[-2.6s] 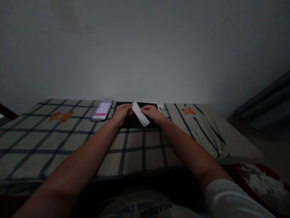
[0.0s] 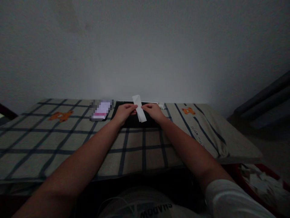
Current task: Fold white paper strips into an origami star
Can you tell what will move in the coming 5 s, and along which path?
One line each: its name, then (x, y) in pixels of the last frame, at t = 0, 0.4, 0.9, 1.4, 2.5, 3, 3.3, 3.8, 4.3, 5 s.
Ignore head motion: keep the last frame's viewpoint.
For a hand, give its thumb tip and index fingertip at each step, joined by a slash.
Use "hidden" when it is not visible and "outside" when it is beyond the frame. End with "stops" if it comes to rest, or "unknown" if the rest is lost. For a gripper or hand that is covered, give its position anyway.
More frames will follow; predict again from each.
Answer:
white paper strip: (139, 108) (138, 108) (138, 106) (138, 105) (137, 100) (137, 98) (138, 97) (138, 98) (135, 101) (140, 107)

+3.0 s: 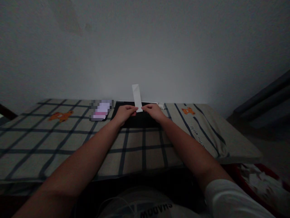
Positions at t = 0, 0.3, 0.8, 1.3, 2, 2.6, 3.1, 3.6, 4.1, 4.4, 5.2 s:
white paper strip: (137, 98) (138, 97) (138, 98) (135, 101) (140, 107) (140, 105) (140, 100) (139, 101) (138, 106) (139, 109) (139, 109)
left hand: (139, 108)/(137, 109) (140, 109)/(137, 110) (140, 111)/(138, 109) (136, 105)/(135, 107) (139, 108)/(138, 108) (136, 105)/(136, 105) (135, 103)/(136, 105) (136, 106)/(134, 103) (138, 111)/(137, 105) (138, 108)/(137, 106) (138, 108)/(136, 108)
right hand: (142, 108)/(142, 110) (142, 109)/(141, 110) (142, 109)/(142, 111) (144, 104)/(143, 106) (143, 106)/(144, 108) (144, 105)/(144, 108) (144, 103)/(143, 105) stops

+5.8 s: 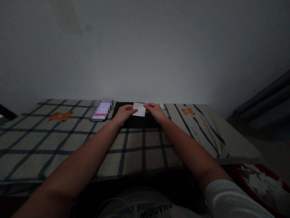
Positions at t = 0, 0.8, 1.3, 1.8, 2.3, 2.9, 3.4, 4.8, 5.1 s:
left hand: (138, 110)/(137, 108) (134, 104)/(134, 105) (138, 108)/(137, 109) (137, 108)/(136, 109) (138, 109)/(137, 109) (135, 108)/(135, 107) (139, 110)/(138, 108) (137, 109)/(136, 109) (137, 107)/(137, 108)

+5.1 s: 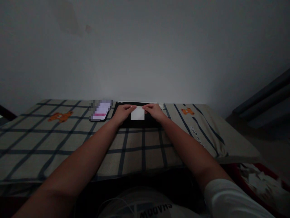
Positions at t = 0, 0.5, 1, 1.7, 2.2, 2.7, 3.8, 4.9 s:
white paper strip: (138, 113) (138, 113) (139, 114) (137, 112) (139, 108) (139, 103) (139, 106) (141, 107)
left hand: (136, 107)/(137, 108) (136, 106)/(136, 107) (138, 109)/(137, 108) (135, 107)/(135, 107) (136, 107)/(137, 106) (138, 110)/(136, 101) (138, 108)/(139, 109) (135, 107)/(133, 105)
right hand: (143, 107)/(142, 109) (143, 107)/(141, 107) (143, 107)/(142, 107) (142, 110)/(141, 111) (145, 103)/(144, 109) (145, 106)/(144, 108) (141, 107)/(142, 102) (146, 105)/(143, 105)

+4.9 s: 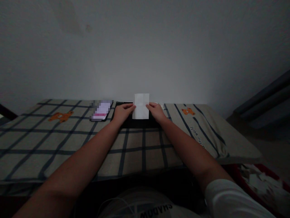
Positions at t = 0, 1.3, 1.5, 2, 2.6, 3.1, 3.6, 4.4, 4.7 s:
white paper strip: (141, 107) (141, 109) (141, 110) (141, 118) (138, 111) (138, 113) (138, 113) (138, 115) (140, 112)
left hand: (135, 107)/(134, 105) (134, 107)/(133, 104) (134, 109)/(133, 102) (140, 112)/(142, 116) (137, 108)/(137, 109) (136, 106)/(136, 108) (136, 106)/(135, 109) (133, 104)/(134, 105) (137, 107)/(138, 109)
right hand: (146, 106)/(143, 105) (150, 105)/(148, 103) (150, 106)/(148, 102) (146, 109)/(143, 103) (144, 106)/(143, 108) (143, 107)/(143, 109) (143, 107)/(143, 111) (142, 109)/(143, 112) (144, 107)/(145, 110)

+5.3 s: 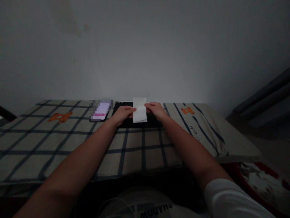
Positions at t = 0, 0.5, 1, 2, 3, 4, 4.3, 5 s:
white paper strip: (140, 110) (139, 106) (139, 105) (141, 102) (134, 113) (134, 116) stops
left hand: (137, 109)/(137, 111) (135, 106)/(137, 108) (136, 107)/(135, 109) (137, 111)/(137, 111) (129, 110)/(130, 113) (133, 112)/(134, 111) (133, 111)/(134, 111) (132, 117)/(135, 112)
right hand: (145, 105)/(145, 107) (144, 107)/(144, 109) (144, 107)/(143, 108) (146, 104)/(146, 106) (143, 112)/(140, 110) (142, 120)/(140, 118) (142, 119)/(141, 120) (142, 117)/(142, 118)

